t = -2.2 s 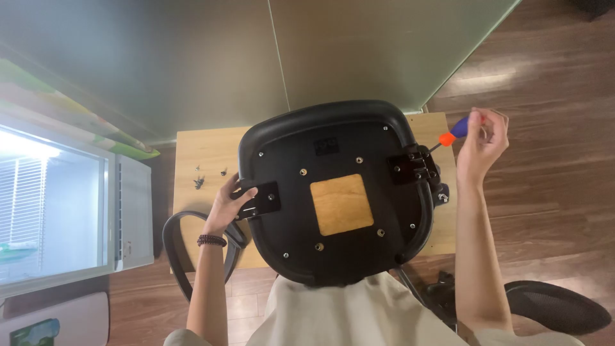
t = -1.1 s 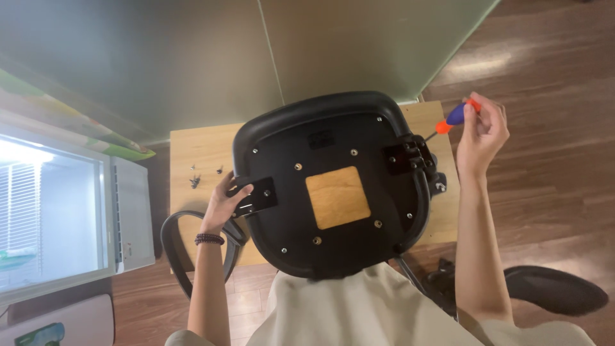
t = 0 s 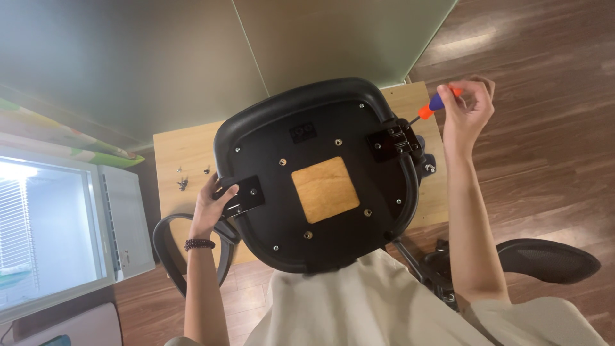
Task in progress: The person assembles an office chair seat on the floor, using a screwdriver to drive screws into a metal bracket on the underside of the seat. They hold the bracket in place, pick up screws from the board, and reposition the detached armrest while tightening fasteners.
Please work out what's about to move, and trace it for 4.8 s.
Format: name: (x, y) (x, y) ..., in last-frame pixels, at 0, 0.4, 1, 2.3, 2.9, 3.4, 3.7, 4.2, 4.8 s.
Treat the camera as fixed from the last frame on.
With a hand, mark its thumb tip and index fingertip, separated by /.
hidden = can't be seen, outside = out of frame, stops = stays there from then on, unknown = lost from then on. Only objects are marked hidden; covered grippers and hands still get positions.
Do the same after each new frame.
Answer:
right hand: (443, 88)/(449, 90) (445, 85)/(446, 73) (450, 85)/(450, 77) (447, 83)/(449, 77) (439, 81)/(439, 80) (444, 81)/(447, 69) (447, 79)/(442, 68) (437, 82)/(438, 72) (436, 81)/(441, 73)

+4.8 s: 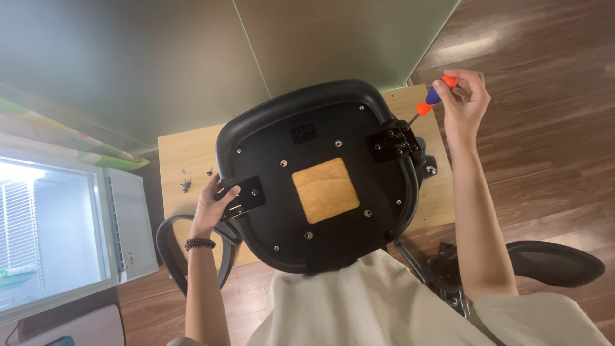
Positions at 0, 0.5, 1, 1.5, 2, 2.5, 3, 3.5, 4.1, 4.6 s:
right hand: (438, 82)/(443, 74) (436, 82)/(440, 73) (446, 82)/(448, 75) (456, 84)/(453, 73) (457, 84)/(454, 72) (448, 83)/(447, 72) (441, 81)/(443, 69) (456, 83)/(456, 71) (446, 88)/(447, 70) (454, 85)/(452, 67)

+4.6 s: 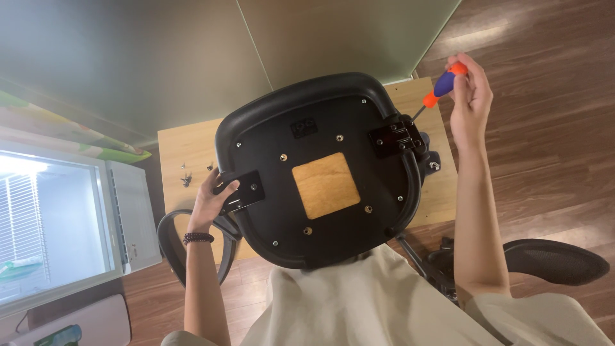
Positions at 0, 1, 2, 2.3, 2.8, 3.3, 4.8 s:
orange and blue screwdriver: (437, 92) (442, 92) (444, 91) (445, 91) (444, 90) (444, 89) (376, 75)
right hand: (459, 75)/(457, 55) (448, 81)/(463, 57) (451, 79)/(463, 56) (451, 79)/(464, 57) (451, 78)/(463, 56) (450, 76)/(464, 55) (392, 64)/(407, 45)

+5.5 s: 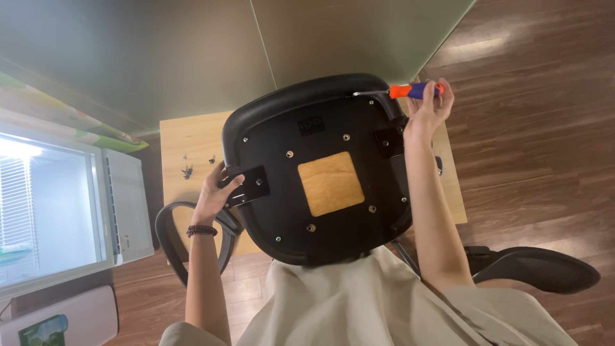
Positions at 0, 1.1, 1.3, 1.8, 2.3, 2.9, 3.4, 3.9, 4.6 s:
orange and blue screwdriver: (406, 91) (464, 121) (463, 122) (458, 122) (450, 127) (447, 128) (444, 128) (451, 127) (452, 127)
right hand: (433, 84)/(442, 80) (473, 110)/(494, 92) (474, 111)/(495, 93) (470, 111)/(490, 93) (445, 119)/(467, 103) (456, 121)/(460, 102) (453, 117)/(456, 101) (467, 111)/(469, 97) (462, 112)/(470, 106)

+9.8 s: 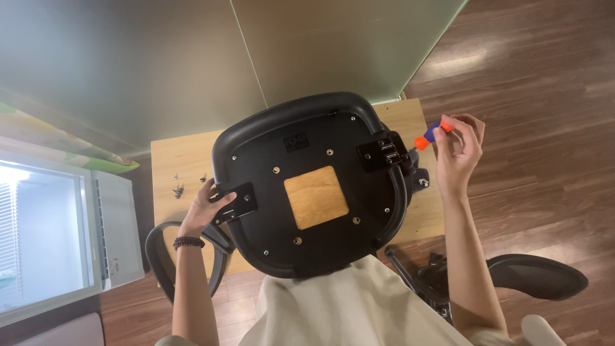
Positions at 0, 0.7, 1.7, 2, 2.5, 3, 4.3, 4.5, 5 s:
orange and blue screwdriver: (429, 136) (427, 133) (428, 130) (425, 132) (424, 133) (425, 132) (367, 133) (358, 132) (354, 124)
left hand: (235, 194)/(223, 178) (236, 195)/(221, 180) (234, 194)/(216, 177) (220, 178)/(215, 181) (228, 181)/(226, 179) (227, 180)/(225, 178) (227, 184)/(225, 183) stops
right hand: (442, 128)/(441, 120) (443, 122)/(441, 109) (443, 119)/(445, 103) (441, 121)/(437, 108) (437, 125)/(438, 110) (428, 123)/(434, 108) (328, 123)/(332, 113) (320, 125)/(323, 116) (320, 127)/(325, 124)

